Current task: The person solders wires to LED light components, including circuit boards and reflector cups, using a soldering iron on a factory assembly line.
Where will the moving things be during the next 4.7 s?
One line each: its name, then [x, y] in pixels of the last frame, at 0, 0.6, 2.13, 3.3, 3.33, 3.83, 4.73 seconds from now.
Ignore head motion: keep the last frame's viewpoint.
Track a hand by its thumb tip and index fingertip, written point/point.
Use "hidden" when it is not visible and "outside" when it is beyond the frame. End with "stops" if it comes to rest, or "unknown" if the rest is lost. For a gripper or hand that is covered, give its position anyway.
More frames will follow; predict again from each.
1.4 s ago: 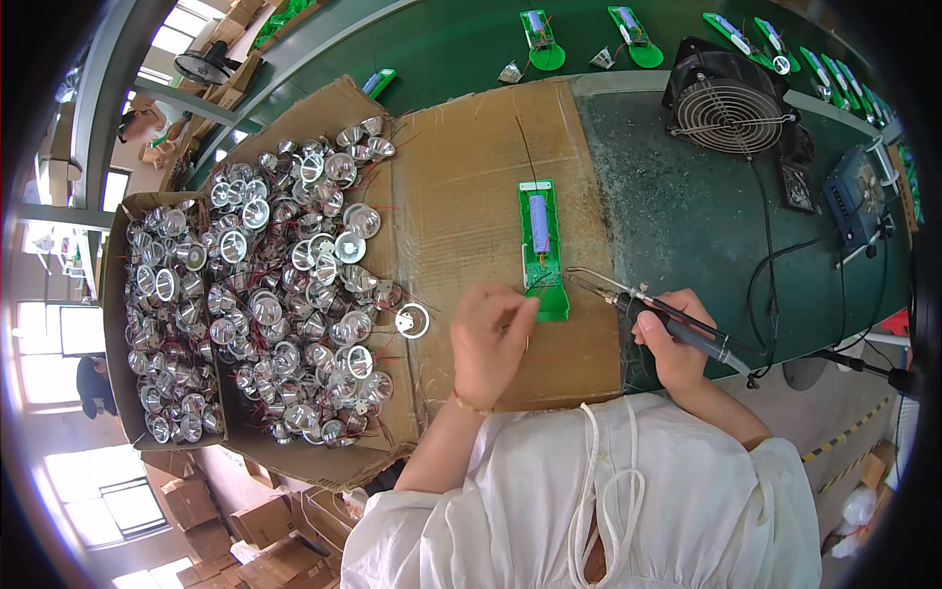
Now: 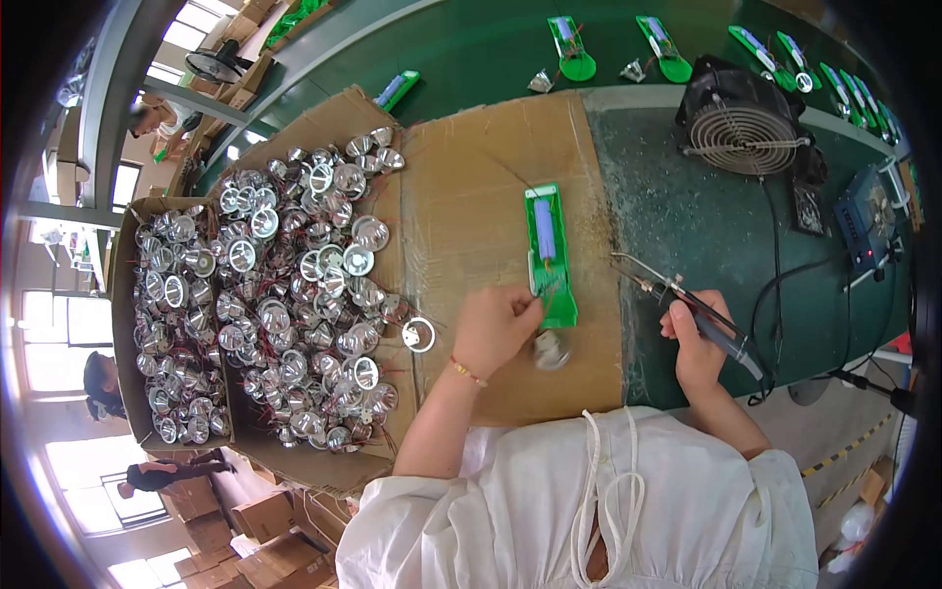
soldering iron: [706, 324] [695, 354] [696, 341] [671, 337] [672, 337] [655, 333] [664, 338]
green lamp housing with battery: [549, 253] [521, 49] stops
silver reflector cup with wires: [551, 350] [510, 89] stops
left hand: [536, 295]/[526, 304] [431, 70]/[408, 46] [506, 310]/[503, 302] [538, 298]/[524, 307] [538, 299]/[524, 307] [535, 295]/[524, 303] [525, 304]/[518, 300]
right hand: [676, 301]/[681, 303] [656, 344]/[676, 331] [660, 324]/[668, 315] [640, 320]/[648, 315] [642, 321]/[650, 316] [615, 318]/[624, 313] [627, 322]/[636, 317]

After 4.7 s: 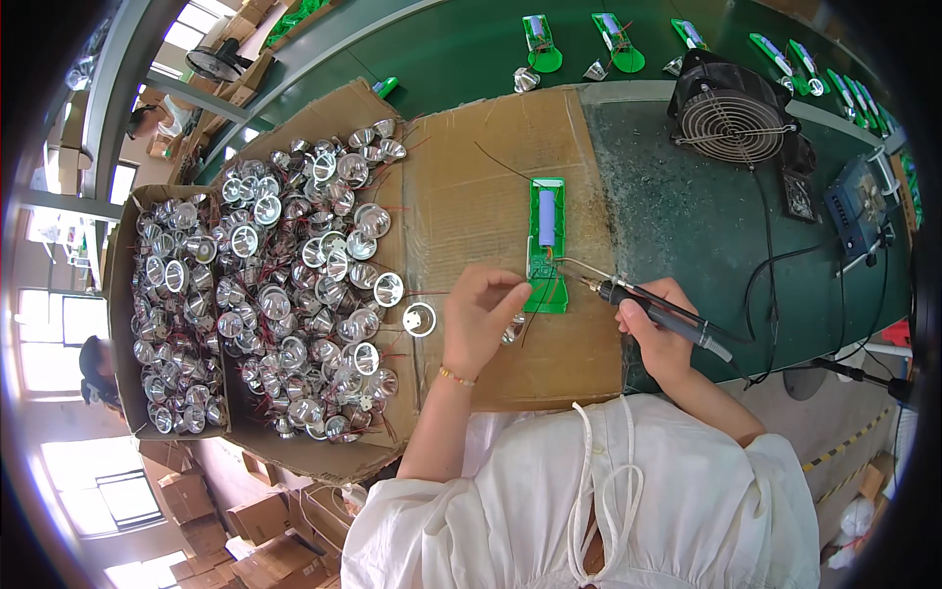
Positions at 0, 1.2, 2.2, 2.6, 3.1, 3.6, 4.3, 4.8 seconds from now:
soldering iron: [662, 315] [672, 321] [691, 310] [692, 318] [691, 291] [670, 277] [698, 293] [699, 320]
green lamp housing with battery: [386, 88] [386, 88] [386, 88] [414, 46] [522, 246] stops
silver reflector cup with wires: [511, 327] [519, 330] [506, 75] stops
silver reflector cup with wires: [419, 318] [419, 318] [419, 318] [419, 318] [419, 318] [422, 296] [466, 316] [488, 327]
left hand: [525, 284]/[518, 281] [537, 282]/[527, 285] [447, 60]/[439, 54] [417, 65]/[407, 38] [525, 209]/[485, 184] [442, 296]/[411, 280] [462, 293]/[456, 281] [534, 293]/[526, 293]
right hand: [626, 300]/[634, 296] [637, 304]/[646, 302] [655, 295]/[668, 289] [650, 302]/[667, 292] [652, 266]/[656, 266] [640, 256]/[645, 257] [662, 265]/[666, 265] [657, 295]/[667, 290]

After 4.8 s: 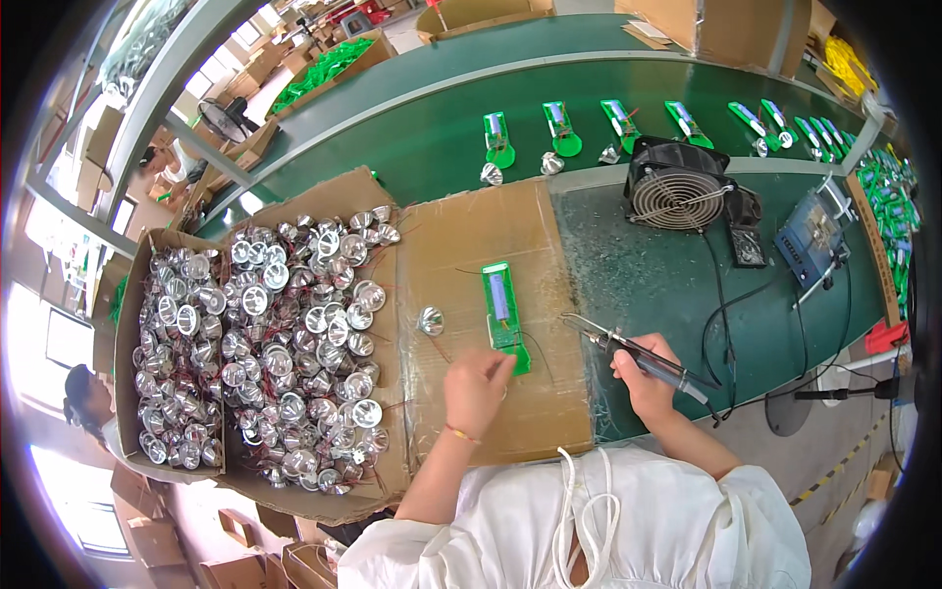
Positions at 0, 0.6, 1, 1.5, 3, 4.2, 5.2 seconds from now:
soldering iron: [658, 368] [625, 381] [618, 373] [611, 363] [621, 380] [630, 367] [647, 366]
silver reflector cup with wires: [471, 388] [491, 397] [491, 396] [491, 390] hidden [492, 393] [463, 188]
left hand: [510, 359]/[503, 359] [499, 360]/[494, 363] [502, 358]/[498, 363] [503, 352]/[498, 359] [496, 359]/[490, 361] [508, 353]/[502, 356] [463, 169]/[462, 173]
right hand: [618, 351]/[627, 346] [591, 376]/[599, 363] unknown

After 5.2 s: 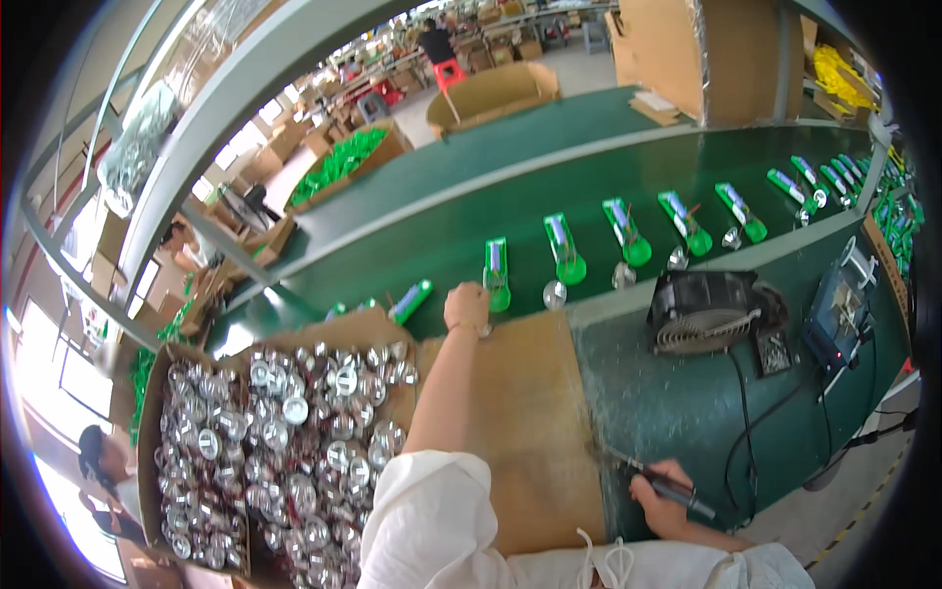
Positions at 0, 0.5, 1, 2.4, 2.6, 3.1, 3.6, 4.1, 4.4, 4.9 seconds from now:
soldering iron: [670, 489] [671, 493] [675, 471] [688, 466] [688, 468] [660, 504] [638, 518] stops
green lamp housing with battery: [411, 302] [441, 259] [532, 472] stops
silver reflector cup with wires: [483, 328] [504, 326] stops
silver reflector cup with wires: [454, 462] [454, 462] [454, 462] [454, 462] [462, 471] [481, 495] [501, 517] stops
left hand: [484, 289]/[483, 291] [443, 276]/[433, 242] [541, 440]/[497, 409] [467, 521]/[461, 498] [475, 505]/[475, 495] [507, 490]/[504, 485] [520, 500]/[516, 501] stops
right hand: [634, 479]/[645, 475] [633, 485]/[647, 476] [641, 458]/[648, 456] [649, 452]/[656, 449] [651, 452]/[657, 450] [626, 496]/[636, 482] [599, 515]/[611, 506] unknown

